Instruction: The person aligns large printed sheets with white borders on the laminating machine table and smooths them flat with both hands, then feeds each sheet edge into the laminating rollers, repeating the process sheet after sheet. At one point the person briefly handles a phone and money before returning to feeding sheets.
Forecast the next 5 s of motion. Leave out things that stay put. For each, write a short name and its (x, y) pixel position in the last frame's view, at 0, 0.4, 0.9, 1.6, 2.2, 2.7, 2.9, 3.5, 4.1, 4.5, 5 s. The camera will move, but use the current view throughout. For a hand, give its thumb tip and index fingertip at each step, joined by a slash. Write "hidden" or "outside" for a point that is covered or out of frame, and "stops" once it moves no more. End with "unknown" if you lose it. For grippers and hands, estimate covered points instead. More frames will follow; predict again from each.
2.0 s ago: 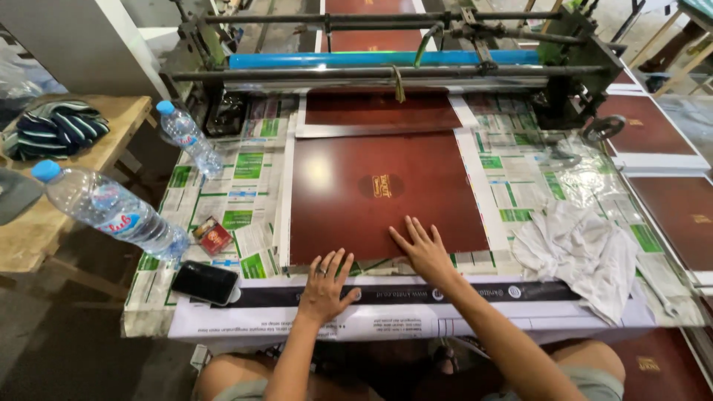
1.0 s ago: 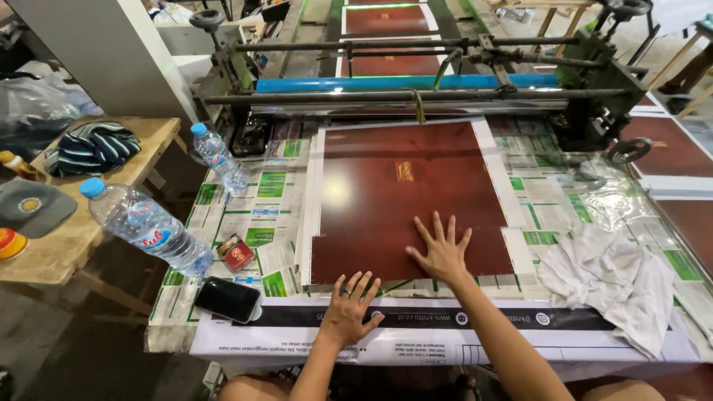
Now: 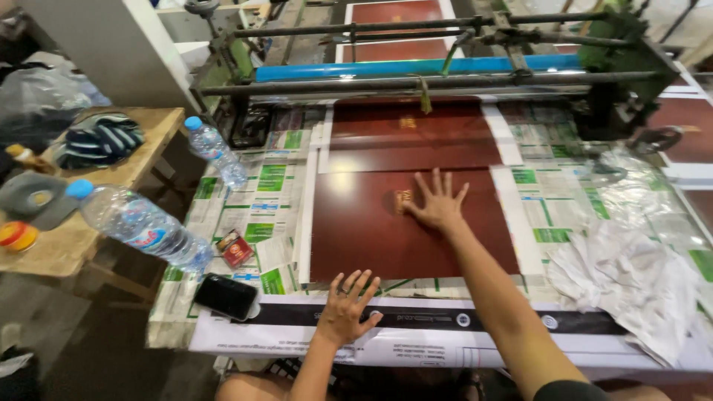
dark red printed sheet: (404, 203) (404, 203) (407, 187) (396, 155) (390, 129) stops
dark red printed sheet: hidden hidden (402, 203) (402, 203) (402, 203) (402, 203) (402, 203) (406, 185) (408, 151) (408, 142) (414, 117)
right hand: (403, 208)/(417, 175) (415, 286)/(417, 247) (439, 250)/(430, 234) (400, 241)/(409, 205) (399, 206)/(407, 173) (399, 291)/(414, 246) (433, 281)/(417, 254) (429, 269)/(421, 240) (412, 233)/(420, 200) (413, 223)/(422, 191) (407, 209)/(420, 175)

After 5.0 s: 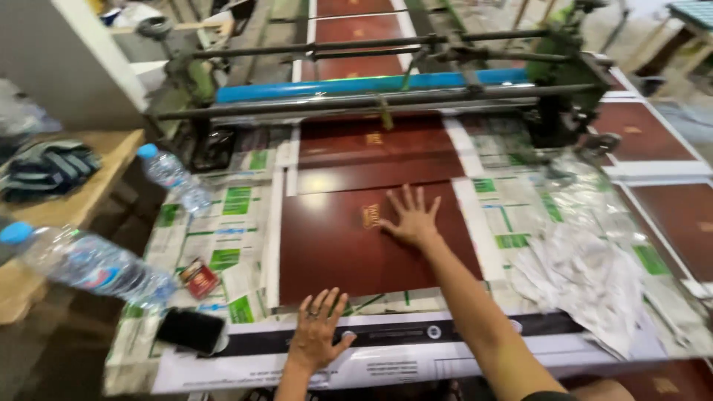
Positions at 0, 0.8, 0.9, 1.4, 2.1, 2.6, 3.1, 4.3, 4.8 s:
dark red printed sheet: (372, 216) (378, 211) (378, 207) (365, 196) (364, 152) (366, 137) stops
dark red printed sheet: hidden (370, 276) (370, 276) (370, 276) (370, 276) (370, 276) (372, 214) (370, 160) (367, 141)
left hand: (354, 337)/(342, 294) (358, 336)/(354, 298) (358, 334)/(351, 296) (361, 335)/(348, 291) (362, 335)/(349, 293) (361, 334)/(348, 292) (365, 339)/(362, 304) (367, 336)/(351, 289) (366, 334)/(351, 288)
right hand: (379, 224)/(390, 190) (409, 249)/(400, 242) (418, 252)/(405, 239) (384, 281)/(388, 247) (381, 224)/(387, 195) (379, 233)/(387, 200) (408, 272)/(397, 251) (387, 230)/(396, 199) (386, 209)/(394, 179)

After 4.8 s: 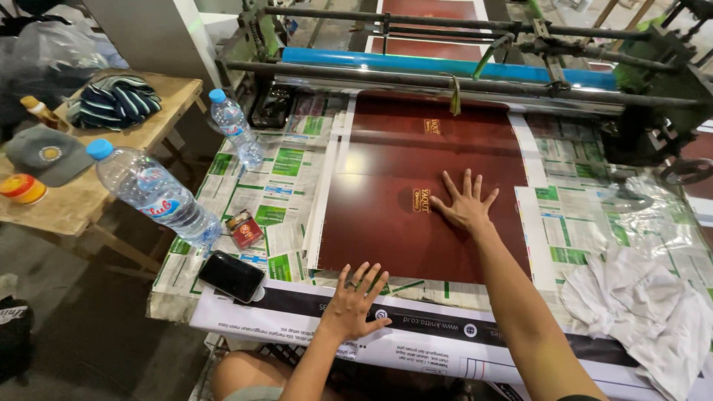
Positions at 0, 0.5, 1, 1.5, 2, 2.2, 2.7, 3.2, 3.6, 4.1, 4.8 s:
dark red printed sheet: (421, 200) (421, 200) (432, 198) (433, 172) (436, 145) (438, 141) (437, 123) (437, 123) (437, 123) (437, 123) hidden
dark red printed sheet: hidden hidden (423, 209) (423, 209) (423, 209) (423, 209) (423, 209) (426, 208) (426, 202) (430, 167) (435, 139)
right hand: (432, 201)/(446, 172) (427, 284)/(430, 248) (447, 253)/(448, 237) (420, 264)/(435, 228) (425, 228)/(439, 197) (425, 223)/(439, 192) (421, 211)/(437, 179) (444, 283)/(435, 249) (431, 289)/(438, 257) (426, 251)/(440, 217) (428, 218)/(442, 187)

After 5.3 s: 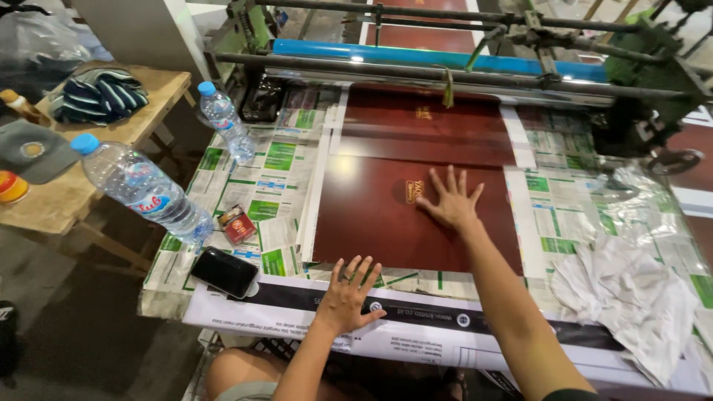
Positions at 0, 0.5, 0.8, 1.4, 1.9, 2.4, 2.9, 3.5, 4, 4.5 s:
dark red printed sheet: (414, 193) (419, 193) (421, 187) (420, 157) (424, 130) (420, 106) (420, 106) (420, 106) (420, 106) hidden
crumpled white cloth: (626, 301) (626, 301) (626, 301) (626, 301) (626, 301) (626, 301) (635, 288) (356, 183) (364, 183) (545, 254)
right hand: (417, 201)/(433, 169) (441, 264)/(431, 235) (455, 254)/(444, 236) (415, 247)/(429, 213) (418, 215)/(432, 184) (417, 193)/(432, 165) (622, 289)/(642, 287) (342, 205)/(340, 180) (354, 197)/(353, 177) (523, 259)/(542, 240)

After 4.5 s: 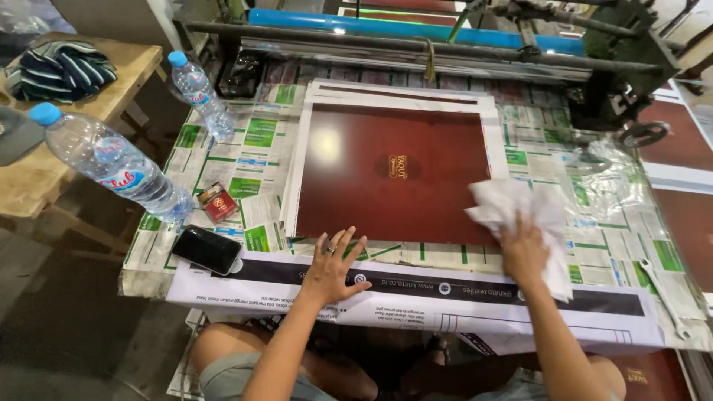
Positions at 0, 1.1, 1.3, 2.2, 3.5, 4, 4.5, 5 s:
dark red printed sheet: (398, 167) (404, 136) (406, 119) (405, 85) hidden hidden hidden hidden
dark red printed sheet: hidden (391, 214) (391, 214) (391, 214) (406, 137) (407, 107) (406, 94) (410, 81)
crumpled white cloth: (521, 223) (565, 255) stops
right hand: (501, 229)/(520, 210) (400, 229)/(411, 197) (400, 207)/(411, 175) (397, 174)/(410, 143) (400, 231)/(413, 198) (403, 192)/(415, 161) (403, 175)/(415, 146) (393, 225)/(404, 186)

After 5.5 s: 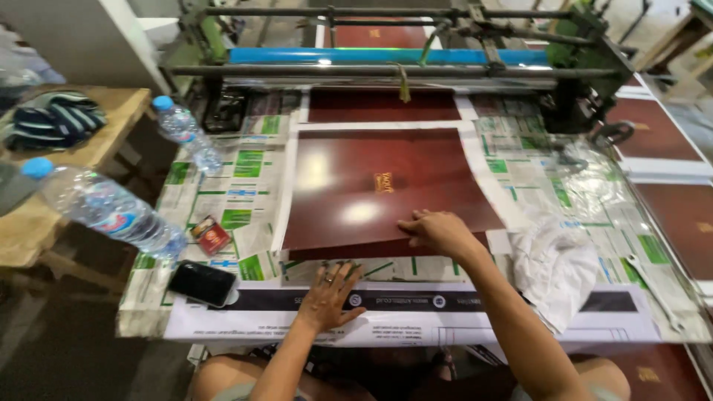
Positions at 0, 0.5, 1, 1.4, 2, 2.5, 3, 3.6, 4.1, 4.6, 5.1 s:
dark red printed sheet: (383, 183) (379, 176) (375, 147) (383, 135) (377, 113) (370, 108) (370, 108) hidden hidden hidden hidden
dark red printed sheet: (379, 250) (379, 250) (379, 250) (379, 250) (379, 250) (379, 250) (343, 211) (358, 187) (367, 142) (364, 120) (353, 113)
left hand: (365, 309)/(359, 268) (370, 303)/(353, 256) (369, 299)/(351, 253) (369, 303)/(354, 256) (369, 302)/(353, 255) (368, 304)/(351, 257) (369, 311)/(367, 273) (369, 309)/(358, 264) stops
right hand: (413, 245)/(400, 223) (404, 246)/(403, 224) (388, 227)/(396, 196) (390, 211)/(401, 181) (390, 183)/(399, 155) (407, 265)/(397, 230) (420, 242)/(399, 228) (421, 249)/(404, 230) (391, 220)/(397, 190) (389, 202)/(395, 172) (385, 188)/(391, 159)

